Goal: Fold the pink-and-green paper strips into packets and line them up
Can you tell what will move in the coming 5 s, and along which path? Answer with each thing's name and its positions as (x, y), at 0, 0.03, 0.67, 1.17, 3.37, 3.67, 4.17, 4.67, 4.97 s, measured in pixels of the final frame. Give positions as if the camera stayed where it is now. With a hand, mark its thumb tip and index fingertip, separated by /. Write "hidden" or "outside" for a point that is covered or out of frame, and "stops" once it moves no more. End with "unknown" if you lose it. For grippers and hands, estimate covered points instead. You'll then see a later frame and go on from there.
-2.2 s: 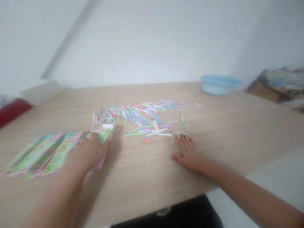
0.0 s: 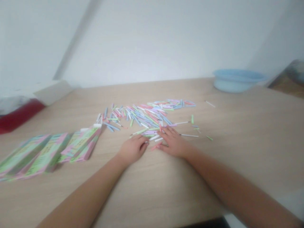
white pen refill: (190, 136) (190, 136) (190, 138) hidden (188, 157) (181, 155) hidden hidden hidden
left hand: (147, 143)/(149, 141) (147, 143)/(149, 141) (145, 142)/(144, 142) (141, 141)/(140, 142) (149, 150)/(145, 152) (150, 149)/(146, 152) (146, 145)/(145, 148) (143, 139)/(140, 135) (143, 138)/(138, 130)
right hand: (157, 147)/(157, 132) (158, 146)/(157, 132) (160, 138)/(159, 130) (152, 128)/(152, 128) unknown

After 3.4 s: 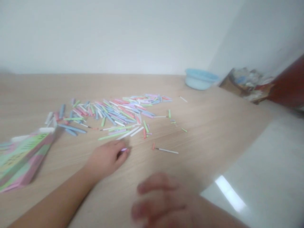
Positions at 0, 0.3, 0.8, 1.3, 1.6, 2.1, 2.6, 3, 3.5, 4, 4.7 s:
purple pen barrel: (123, 150) (123, 150) hidden hidden hidden hidden hidden (116, 142) (118, 142) (120, 143) (131, 151)
white pen refill: hidden hidden hidden hidden hidden hidden hidden (130, 130) (130, 147) (129, 147) (136, 145)
white pen refill: (167, 151) (161, 150) hidden hidden hidden hidden hidden hidden hidden hidden hidden
left hand: (127, 151)/(123, 154) (128, 150)/(123, 154) (123, 146)/(122, 149) (119, 139)/(115, 136) (119, 139)/(112, 130) (120, 138)/(118, 129) (123, 142)/(124, 134) (124, 143)/(122, 132) (128, 150)/(128, 152) (119, 148)/(128, 135) (132, 152)/(134, 152)

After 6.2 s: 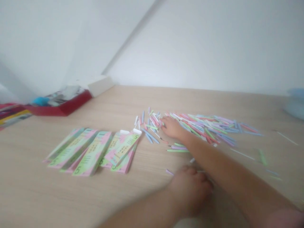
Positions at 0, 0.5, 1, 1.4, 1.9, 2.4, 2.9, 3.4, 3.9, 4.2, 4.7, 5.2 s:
pile of pastel pens: (199, 129) (202, 128) (201, 128) (201, 127) (201, 129) (199, 129) (200, 129) (191, 131) stops
purple pen barrel: hidden hidden (211, 191) (209, 190) (208, 189) (206, 189) (207, 189) (208, 190) (209, 187) (209, 186) (208, 186) (206, 183)
left hand: (209, 197)/(207, 191) (211, 196)/(206, 191) (210, 195)/(207, 190) (208, 197)/(207, 191) (208, 192)/(209, 193) (207, 190)/(210, 193) (206, 190)/(210, 194) (207, 192)/(210, 194) (208, 190)/(211, 190) (209, 190)/(212, 190) (208, 190)/(211, 189) (207, 187)/(209, 187)
right hand: (162, 126)/(160, 121) (166, 128)/(160, 124) (175, 130)/(167, 125) (179, 131)/(177, 130) (185, 134)/(179, 130) (191, 140)/(184, 135) (188, 141)/(190, 143) (208, 115)/(210, 111) (206, 120)/(207, 116) (206, 120)/(207, 117) (205, 114)/(206, 113) (241, 140)/(230, 134)

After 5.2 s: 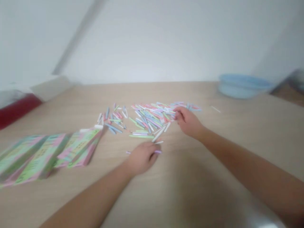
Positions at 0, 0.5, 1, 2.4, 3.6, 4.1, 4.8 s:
right hand: (177, 114)/(173, 112) (234, 165)/(229, 163) (218, 178)/(226, 184) (201, 117)/(201, 121) unknown

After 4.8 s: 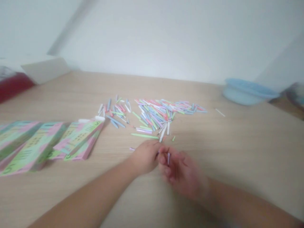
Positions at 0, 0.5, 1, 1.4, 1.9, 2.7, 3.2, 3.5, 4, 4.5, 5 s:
small purple pen cap: (169, 158) (176, 151) (171, 149) (169, 150) (169, 149) (168, 148) (168, 153) (169, 151) (170, 152) (165, 156) (167, 157)
left hand: (162, 157)/(165, 155) (160, 157)/(165, 154) (163, 156)/(166, 154) (136, 126)/(137, 126) (134, 126)/(134, 127) (162, 145)/(159, 141) (165, 151)/(159, 149) (165, 151)/(159, 151) (165, 151)/(159, 151) (167, 158)/(161, 158) (167, 155)/(162, 156)
right hand: (172, 153)/(164, 150) (173, 152)/(167, 147) (169, 150)/(166, 153) (169, 151)/(165, 153) (169, 151)/(164, 153) (169, 147)/(163, 147) (167, 152)/(166, 153) (170, 152)/(170, 150) (170, 153)/(171, 151) (167, 156)/(165, 154) (171, 161)/(169, 161)

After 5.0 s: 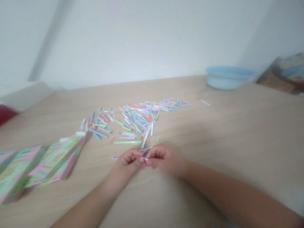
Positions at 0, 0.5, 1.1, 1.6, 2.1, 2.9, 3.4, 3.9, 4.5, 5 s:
purple pen barrel: (142, 153) (142, 153) (142, 153) (142, 153) (142, 153) (142, 153) (140, 156) (136, 155) (138, 154) (138, 154)
small purple pen cap: (146, 160) (144, 162) (143, 166) (148, 167) (152, 169) hidden hidden hidden hidden hidden
left hand: (145, 158)/(144, 159) (147, 160)/(148, 167) (148, 163)/(148, 172) unknown
right hand: (146, 164)/(148, 163) (145, 165)/(151, 160) (205, 105)/(209, 105) (187, 100)/(189, 98) (169, 103)/(169, 103) (152, 111)/(151, 107) (143, 156)/(143, 156) (140, 155)/(140, 159) (174, 131)/(173, 121) (180, 132)/(182, 121)

